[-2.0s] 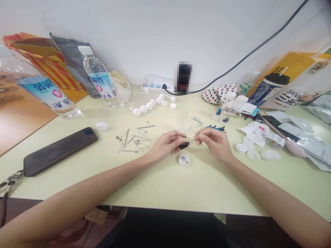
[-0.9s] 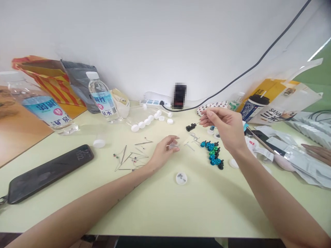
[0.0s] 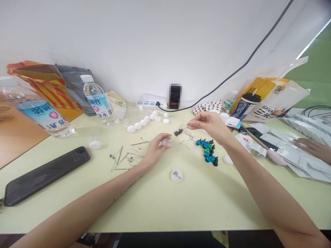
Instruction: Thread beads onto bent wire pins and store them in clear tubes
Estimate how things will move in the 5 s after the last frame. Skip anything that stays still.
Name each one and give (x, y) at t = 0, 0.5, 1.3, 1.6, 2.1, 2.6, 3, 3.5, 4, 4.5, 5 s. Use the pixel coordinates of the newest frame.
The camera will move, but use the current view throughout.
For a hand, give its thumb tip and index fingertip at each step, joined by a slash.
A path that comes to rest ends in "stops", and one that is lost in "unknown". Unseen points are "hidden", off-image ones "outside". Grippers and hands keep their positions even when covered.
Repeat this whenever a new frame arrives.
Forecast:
bent wire pin with black beads: (179, 132) (179, 136) (179, 135) (176, 137) (176, 137) (176, 140) (176, 141) (176, 142) (175, 142) (176, 149) (175, 149)
clear tube with white base: (166, 143) (167, 142) (166, 143) (166, 142) (168, 143) (173, 142) (176, 139) (176, 140) (176, 139) (180, 143) (179, 145)
left hand: (171, 145)/(172, 138) (171, 145)/(172, 138) (170, 144)/(171, 137) (170, 145)/(171, 138) (173, 146)/(173, 137) (175, 148)/(177, 140) (171, 142)/(177, 141) (171, 141)/(177, 142) (172, 144)/(177, 141) (175, 153)/(179, 147) (175, 153)/(179, 148)
right hand: (190, 123)/(192, 124) (190, 126)/(191, 127) (196, 125)/(191, 131) (191, 128)/(187, 134) (192, 124)/(193, 127) (189, 127)/(191, 130) (191, 128)/(186, 130) (191, 133)/(184, 130) (192, 135)/(183, 137) (193, 136)/(197, 147) (192, 140)/(186, 149)

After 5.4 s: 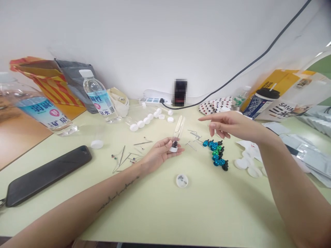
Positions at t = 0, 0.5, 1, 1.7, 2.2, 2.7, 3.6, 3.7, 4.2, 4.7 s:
bent wire pin with black beads: (175, 144) (176, 145) (178, 148) (177, 149) (176, 151) (179, 155) (179, 154) stops
clear tube with white base: (177, 134) (174, 139) (180, 142) (183, 144) (181, 145) (180, 150) (181, 149) (181, 151) (180, 148) (179, 146)
white tube cap: (241, 163) (241, 163) (240, 162) (191, 133) (186, 132) (181, 138) (184, 138) (184, 138) (183, 137) (180, 131)
left hand: (173, 143)/(179, 142) (177, 148)/(178, 142) (182, 155)/(178, 149) (179, 157)/(183, 147) (179, 158)/(182, 146) (183, 160)/(186, 155) (183, 160)/(186, 155) (183, 159)/(187, 155) (182, 159)/(186, 155) (182, 156)/(185, 148)
right hand: (209, 126)/(199, 121) (217, 134)/(213, 128) (242, 166)/(235, 162) (194, 136)/(187, 131) (190, 135)/(180, 132) (185, 140)/(176, 130) (183, 157)/(178, 105) (181, 163)/(170, 119) (190, 143)/(188, 98) (182, 152)/(173, 114)

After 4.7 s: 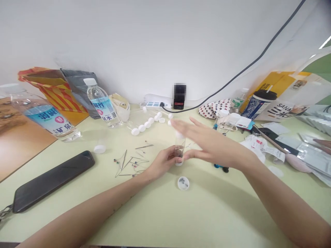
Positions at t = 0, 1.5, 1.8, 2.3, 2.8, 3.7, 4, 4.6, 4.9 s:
bent wire pin with black beads: (179, 154) (207, 124) (210, 130) stops
clear tube with white base: (179, 148) (212, 117) (215, 122) (214, 126) stops
white tube cap: (180, 134) (213, 110) (216, 111) hidden hidden hidden hidden hidden (216, 112)
clear tube with white base: (131, 125) hidden (133, 126) (123, 122) (131, 121) (175, 123) stops
left hand: (183, 159)/(186, 151) (152, 129)/(153, 125) (138, 130)/(135, 129) (128, 132)/(121, 127) (137, 126)/(133, 121) (176, 132)/(174, 128) (177, 132)/(175, 128) (154, 133)/(154, 133) (144, 143)/(145, 146)
right hand: (182, 155)/(173, 118) (213, 115)/(208, 108) (215, 113)/(209, 107) (212, 116)/(207, 112) (211, 117)/(207, 114) (211, 118)/(207, 108) (211, 119)/(208, 110) (210, 114)/(209, 106) (211, 111)/(207, 104)

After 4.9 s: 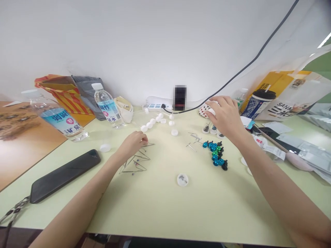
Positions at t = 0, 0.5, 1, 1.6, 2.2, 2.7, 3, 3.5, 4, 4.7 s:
bent wire pin: (148, 143) (151, 144) (154, 138) (167, 150) (161, 155) stops
small white dish of metal parts: (183, 180) (183, 180) (183, 180) (183, 180) (183, 180) (183, 180) (183, 180) (183, 180) (183, 180) (181, 169)
short bent metal rod: (190, 145) (190, 145) (190, 145) (190, 145) (190, 145) (190, 145) (190, 145) (190, 145) (198, 144) (189, 171)
left hand: (146, 143)/(146, 145) (148, 146)/(148, 149) (153, 138)/(153, 140) (166, 150)/(165, 153) (158, 148)/(159, 152) (151, 146)/(152, 149) (144, 147)/(148, 151) (157, 153)/(157, 158) (173, 160)/(172, 157) (182, 175)/(182, 171)
right hand: (208, 111)/(205, 104) (210, 110)/(207, 105) (209, 111)/(204, 107) (205, 116)/(202, 113) (204, 120)/(203, 117) (203, 122)/(203, 119) (194, 141)/(196, 141) (207, 151)/(201, 152) (204, 147)/(202, 150) (188, 164)/(189, 163)

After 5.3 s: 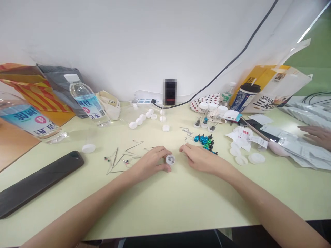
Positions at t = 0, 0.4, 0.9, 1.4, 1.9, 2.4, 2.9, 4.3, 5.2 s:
bent wire pin: (150, 148) (150, 148) (155, 149) (154, 148) (155, 146) (170, 150) (184, 141) (175, 139) (169, 139)
shiny blue bead: (197, 138) (197, 138) (197, 138) (196, 136) (180, 153) (180, 154) (180, 154) (171, 147) (167, 148)
short bent metal rod: (190, 157) (195, 152) (195, 152) (195, 152) hidden hidden hidden (195, 151) (176, 159)
left hand: (171, 165)/(172, 159) (150, 141)/(153, 143) (154, 147)/(152, 150) (146, 147)/(149, 152) (147, 146)/(151, 150) (173, 155)/(171, 161) (169, 149)/(169, 149) (174, 149)/(172, 150) (172, 165)/(172, 160)
right hand: (192, 157)/(182, 154) (198, 139)/(194, 138) (202, 135)/(200, 135) (197, 138)/(194, 136) (181, 156)/(176, 151) (182, 153)/(176, 151) (184, 145)/(183, 146) (197, 144)/(198, 148) (183, 158)/(180, 161)

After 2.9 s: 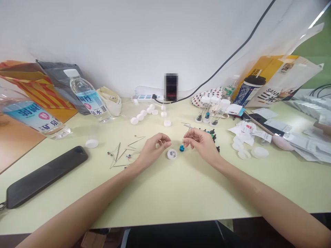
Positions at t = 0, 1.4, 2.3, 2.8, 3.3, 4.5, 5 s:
bent wire pin: (186, 135) (176, 133) (170, 133) stops
shiny blue bead: (182, 148) (173, 141) (168, 143) stops
short bent metal rod: hidden (196, 145) (178, 153) (174, 154) (174, 155) stops
left hand: (171, 143)/(171, 144) (175, 143)/(173, 144) (174, 159)/(173, 154) (174, 164)/(175, 161) (174, 165)/(174, 161) (176, 165)/(173, 163) (165, 144)/(167, 144)
right hand: (185, 140)/(184, 141) (199, 139)/(199, 143) (184, 152)/(181, 155) (180, 154)/(179, 156) (181, 155)/(181, 157) (182, 155)/(182, 160) (185, 152)/(183, 156)

